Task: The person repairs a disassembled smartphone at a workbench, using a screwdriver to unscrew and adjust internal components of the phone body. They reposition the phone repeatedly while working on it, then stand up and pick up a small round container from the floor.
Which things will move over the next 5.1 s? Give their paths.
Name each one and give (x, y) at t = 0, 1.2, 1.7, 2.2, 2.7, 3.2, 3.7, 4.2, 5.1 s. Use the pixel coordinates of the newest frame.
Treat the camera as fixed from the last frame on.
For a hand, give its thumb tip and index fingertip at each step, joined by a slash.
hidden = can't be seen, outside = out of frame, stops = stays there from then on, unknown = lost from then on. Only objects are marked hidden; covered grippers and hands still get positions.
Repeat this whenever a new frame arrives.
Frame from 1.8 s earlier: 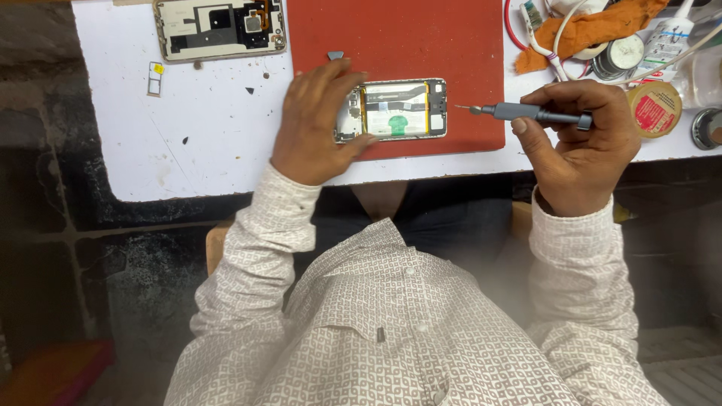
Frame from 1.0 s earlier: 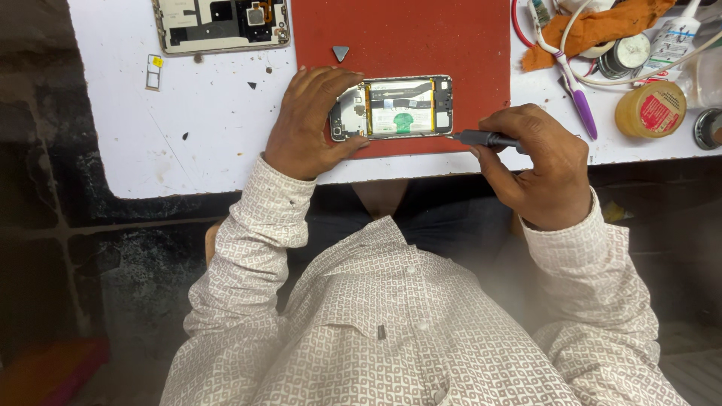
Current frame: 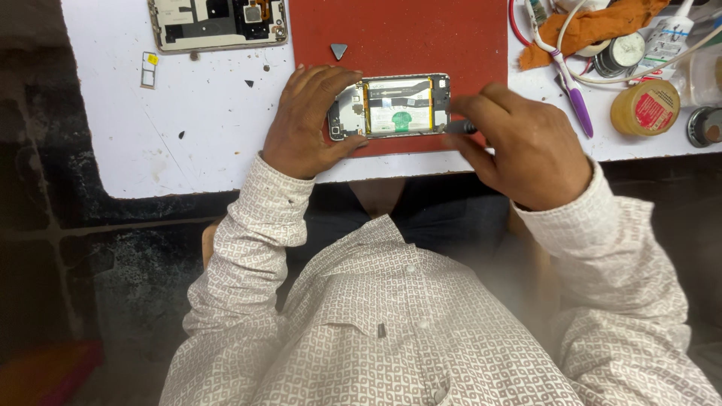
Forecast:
grey precision screwdriver: (461, 127) (462, 111) (459, 116) (454, 118) (519, 125) (516, 131) (516, 130) (529, 124) (470, 148)
left hand: (370, 145)/(355, 77) (416, 88)/outside (450, 122)/(425, 16) (289, 73)/(291, 58) (322, 76)/(308, 76) (318, 69)/(308, 71) (305, 67)/(300, 69) (316, 69)/(302, 62) (409, 137)/(395, 120)
right hand: (456, 139)/(456, 110) (439, 120)/(451, 65) (454, 132)/(451, 79) (448, 124)/(444, 99) (502, 125)/(522, 103) (502, 132)/(523, 111) (503, 130)/(526, 110) (519, 122)/(548, 108) (469, 159)/(495, 141)

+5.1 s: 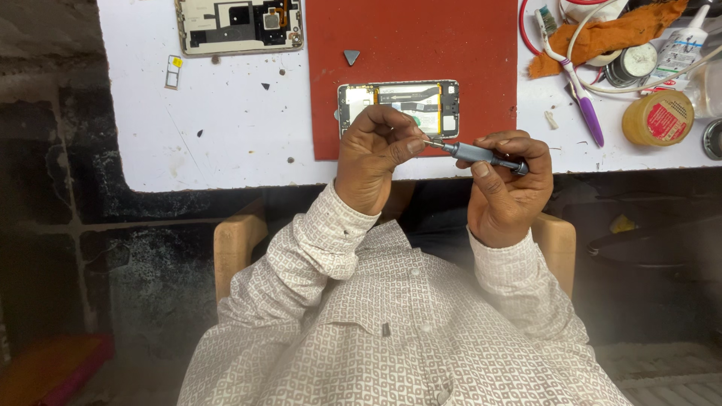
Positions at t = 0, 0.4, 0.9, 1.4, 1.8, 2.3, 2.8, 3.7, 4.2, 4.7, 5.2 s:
grey precision screwdriver: (478, 155) (476, 157) (505, 142) (519, 113) (500, 106) (495, 102) (467, 77) (470, 72) (463, 83) (457, 84) (468, 78)
left hand: (418, 142)/(405, 125) (420, 143)/(405, 124) (405, 132)/(388, 104) (367, 149)/(352, 91) (367, 153)/(353, 96) (370, 155)/(355, 96) (371, 150)/(354, 87) (446, 52)/outside (380, 43)/outside (318, 91)/(303, 73) (308, 89)/(307, 79)
right hand: (477, 165)/(504, 148) (470, 168)/(496, 163) (503, 146)/(536, 132) (508, 116)/(537, 99) (490, 110)/(507, 92) (484, 107)/(499, 87) (458, 83)/(444, 49) (437, 79)/(462, 30) (462, 101)/(445, 52) (449, 106)/(431, 56) (457, 87)/(448, 44)

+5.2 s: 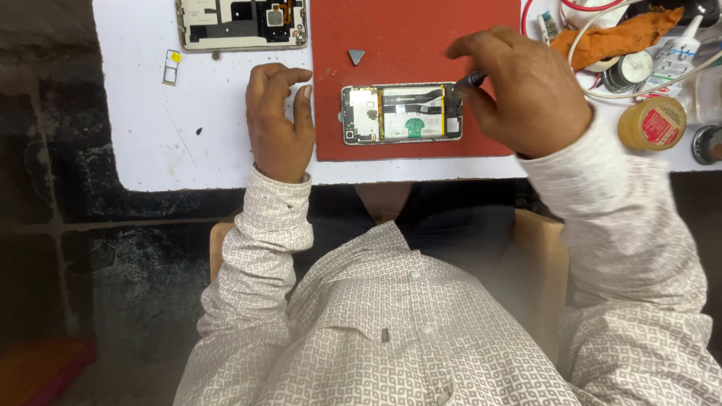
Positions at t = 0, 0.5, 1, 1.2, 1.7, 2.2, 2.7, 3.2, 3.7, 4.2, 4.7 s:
grey precision screwdriver: (470, 80) (469, 75) (466, 73) (466, 77) (473, 79) (540, 109) (528, 116) (503, 131) (502, 131) (532, 107) (508, 98)
left hand: (307, 88)/(307, 77) (453, 88)/outside (465, 73)/outside (425, 70)/outside (331, 71)/(326, 66) (330, 63)/(320, 67) (363, 88)/(344, 83) (435, 116)/(415, 103) (435, 115)/(419, 97) (364, 154)/(343, 89) (361, 157)/(346, 101)
right hand: (459, 90)/(451, 46) (441, 84)/(450, 32) (444, 83)/(454, 33) (467, 85)/(444, 38) (472, 89)/(456, 49) (532, 113)/(568, 78) (530, 120)/(559, 102) (502, 138)/(532, 116) (498, 141)/(531, 124) (521, 113)/(567, 93) (496, 101)/(513, 82)

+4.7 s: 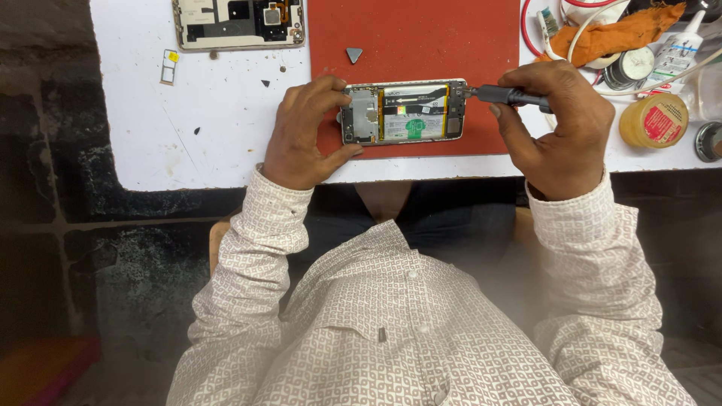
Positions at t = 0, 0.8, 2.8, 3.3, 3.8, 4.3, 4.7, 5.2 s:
grey precision screwdriver: (508, 96) (489, 83) (462, 69) (471, 66) (550, 109) (553, 135) (561, 135) (492, 156)
left hand: (361, 155)/(345, 100) (363, 155)/(346, 98) (380, 14)/outside (357, 146)/(339, 87) (344, 79)/(334, 69) (344, 75)/(334, 75) (303, 99)/(287, 101) (365, 159)/(344, 153)
right hand: (495, 99)/(513, 79) (485, 89)/(491, 66) (473, 74)/(448, 35) (470, 72)/(455, 44) (538, 113)/(565, 100) (545, 139)/(574, 126) (554, 136)/(583, 133) (494, 163)/(520, 146)

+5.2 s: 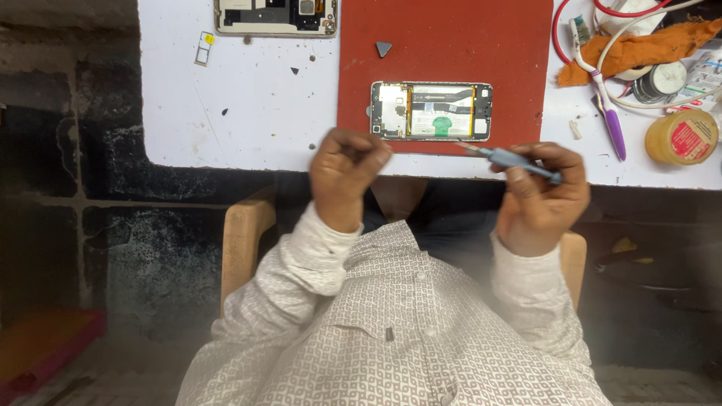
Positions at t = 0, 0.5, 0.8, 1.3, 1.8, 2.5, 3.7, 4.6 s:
grey precision screwdriver: (511, 161) (479, 172) (477, 169) (507, 159) (510, 159) (461, 168) (437, 157) (447, 128)
left hand: (383, 155)/(363, 147) (420, 161)/(399, 145) (422, 153)/(401, 138) (412, 152)/(385, 117) (387, 146)/(383, 83) (393, 151)/(386, 98) stops
right hand: (513, 168)/(541, 154) (478, 182)/(501, 165) (472, 181)/(499, 170) (503, 164)/(527, 154) (504, 162)/(533, 155) (457, 175)/(474, 160) (434, 164)/(443, 144) (446, 135)/(458, 116)

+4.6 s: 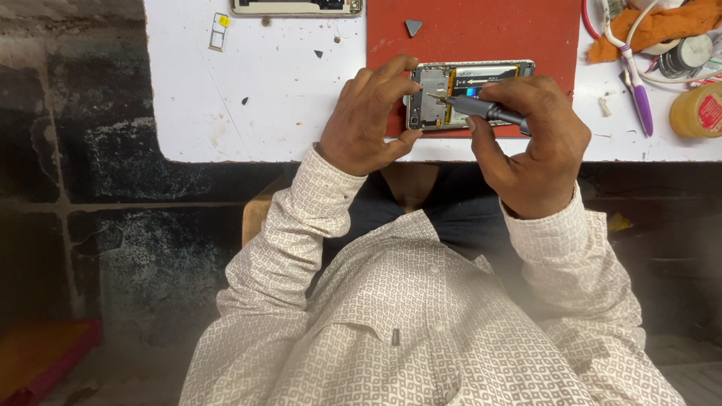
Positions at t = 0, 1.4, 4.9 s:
grey precision screwdriver: (479, 109) (430, 69) (382, 2)
opened smartphone body with battery: (469, 90) (433, 100) (481, 106)
phone back cover: (297, 7) (297, 7) (232, 6)
left hand: (415, 136)/(411, 83) (411, 128)/(402, 68) (185, 3)/outside
right hand: (476, 117)/(494, 95) (436, 92)/(420, 41) (369, 1)/outside

